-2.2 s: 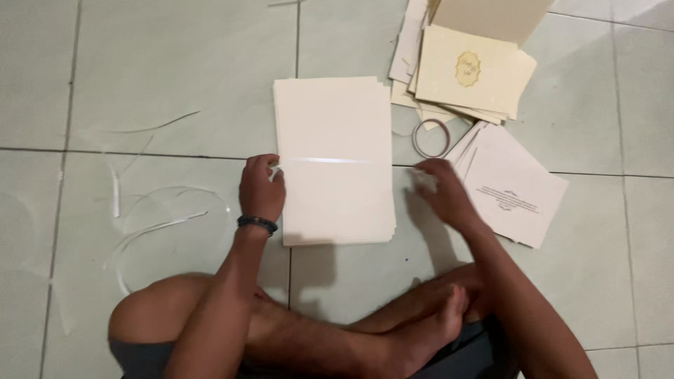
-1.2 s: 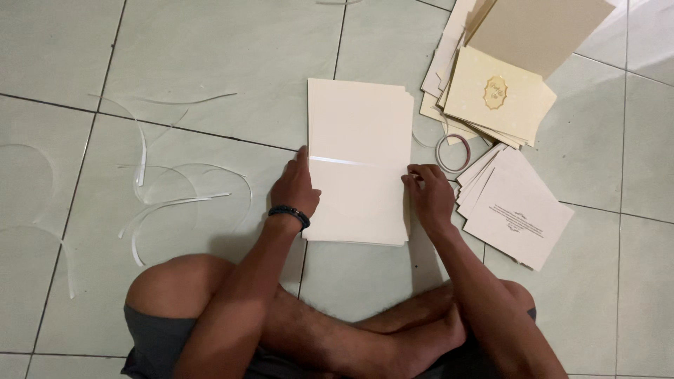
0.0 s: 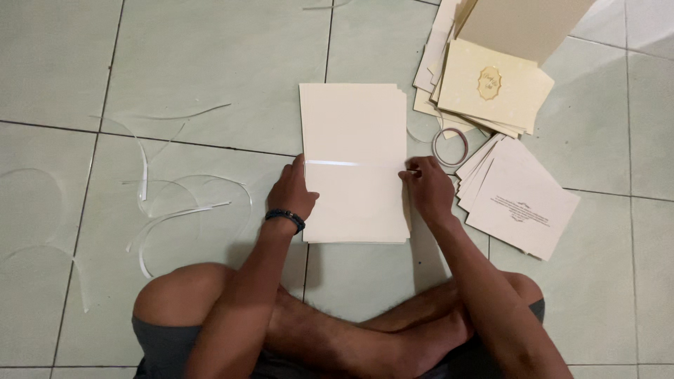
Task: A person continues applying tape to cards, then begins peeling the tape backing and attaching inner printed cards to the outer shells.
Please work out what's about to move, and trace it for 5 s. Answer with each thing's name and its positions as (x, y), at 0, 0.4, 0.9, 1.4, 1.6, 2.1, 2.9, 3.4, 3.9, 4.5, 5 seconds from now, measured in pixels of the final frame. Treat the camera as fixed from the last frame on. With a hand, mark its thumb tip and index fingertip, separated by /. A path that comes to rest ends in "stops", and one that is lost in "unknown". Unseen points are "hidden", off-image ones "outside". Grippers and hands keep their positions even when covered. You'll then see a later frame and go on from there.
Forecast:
left hand: (316, 199)/(299, 161) (315, 199)/(300, 161) (315, 200)/(301, 161) (314, 199)/(299, 162) (314, 199)/(299, 162) (313, 199)/(299, 162) (308, 179)/(293, 155) (326, 188)/(303, 166) (346, 230)/(348, 197) stops
right hand: (402, 179)/(410, 173) (406, 178)/(406, 177) (411, 176)/(409, 171) (417, 181)/(413, 177) (413, 179)/(412, 172) (384, 156)/(389, 155) (405, 175)/(407, 172) (401, 206)/(413, 188) (404, 185)/(403, 183) (404, 185)/(406, 184) (411, 186)/(407, 178)

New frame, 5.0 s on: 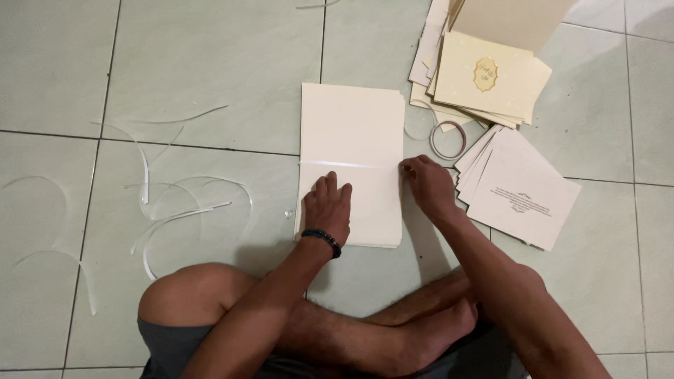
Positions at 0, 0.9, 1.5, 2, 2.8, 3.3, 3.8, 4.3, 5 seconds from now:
cream card shell with gold emblem: (350, 164) (351, 166) (352, 166) (348, 166) (348, 166) (350, 165) (351, 173) (349, 181) (354, 183)
thin tape backing strip: (350, 165) (349, 165) (309, 157) (102, 186) stops
right hand: (410, 179)/(406, 172) (409, 181)/(407, 170) (297, 172)/(304, 168) (322, 150)/(289, 124) (364, 139)/(368, 89) (379, 97)/(374, 90) (366, 134)/(380, 129) (372, 168)/(350, 159) (342, 163)/(334, 164)

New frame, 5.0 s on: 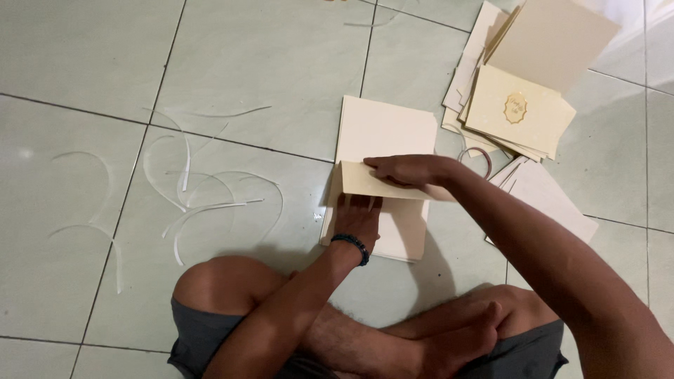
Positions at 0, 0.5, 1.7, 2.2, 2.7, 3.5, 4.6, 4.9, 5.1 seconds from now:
cream card shell with gold emblem: (383, 195) (385, 205) (385, 207) (384, 211) (386, 209) (386, 193) (395, 169) stops
white printed inner card: (553, 205) (553, 205) (553, 205) (553, 205) (553, 205) (547, 227) (403, 227) (389, 221) (385, 217)
left hand: (380, 240)/(381, 198) (385, 240)/(373, 206) (341, 256)/(331, 228) (344, 262)/(334, 235) (379, 229)/(365, 204) (386, 221)/(389, 181) (344, 203)/(344, 190) (344, 196)/(337, 189) (335, 188)/(334, 183)
right hand: (378, 173)/(367, 174) (356, 200)/(369, 179) (360, 193)/(354, 177) (404, 203)/(392, 186) (339, 192)/(333, 174) (548, 253)/(594, 268) (434, 219)/(433, 229) (421, 213)/(421, 216) (427, 208)/(424, 219)

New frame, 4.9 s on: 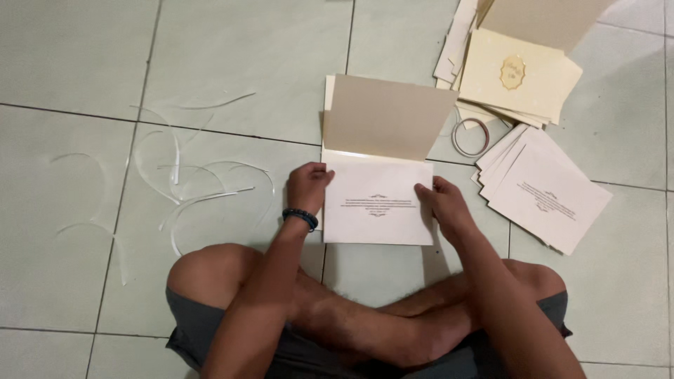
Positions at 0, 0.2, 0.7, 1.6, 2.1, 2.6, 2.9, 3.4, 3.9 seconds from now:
left hand: (335, 179)/(329, 173) (325, 171)/(325, 167) stops
right hand: (414, 191)/(415, 195) (420, 186)/(418, 197) (415, 178)/(415, 182) (419, 179)/(426, 175) stops

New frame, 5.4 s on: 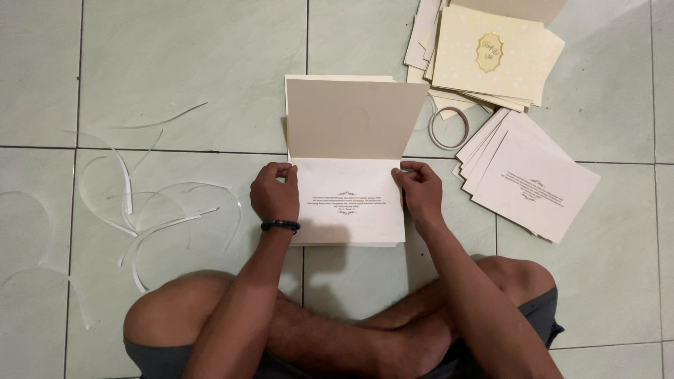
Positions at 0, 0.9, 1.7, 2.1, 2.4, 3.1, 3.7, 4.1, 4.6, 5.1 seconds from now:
cream card shell with gold emblem: (348, 156) (348, 156) (342, 156) (345, 154) (346, 155) (344, 196) (344, 204) (344, 204) (346, 204) (337, 176)
white printed inner card: (348, 201) (344, 203) (342, 202) (342, 201) (343, 201) (339, 239) hidden hidden hidden hidden
left hand: (291, 174)/(289, 172) (293, 178)/(295, 173) (311, 192)/(312, 174) (327, 196)/(322, 170) (328, 198)/(316, 167) (288, 171)/(291, 168) (298, 181)/(291, 166) (325, 202)/(327, 168) (338, 203)/(328, 171) (294, 187)/(289, 157)
right hand: (394, 178)/(402, 173) (394, 181)/(396, 170) (380, 196)/(375, 173) (395, 148)/(398, 119) (377, 111)/(374, 70) (353, 209)/(349, 180) (313, 239)/(321, 183) (329, 225)/(325, 183) (342, 197)/(339, 165) (376, 174)/(380, 163)

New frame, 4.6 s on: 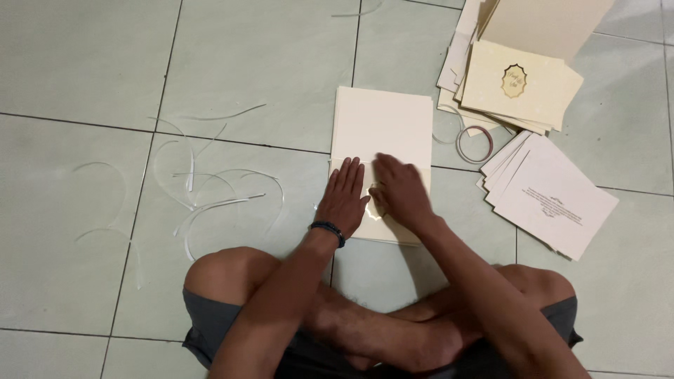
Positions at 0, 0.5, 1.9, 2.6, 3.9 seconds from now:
cream card shell with gold emblem: (379, 202) (374, 175) (368, 183) stops
left hand: (370, 202)/(364, 173) (334, 182)/(334, 155) (339, 190)/(337, 169) (399, 205)/(395, 177) (397, 204)/(395, 176)
right hand: (374, 198)/(375, 168) (408, 178)/(411, 170) (372, 203)/(383, 173) (408, 200)/(396, 175) (406, 197)/(418, 199)

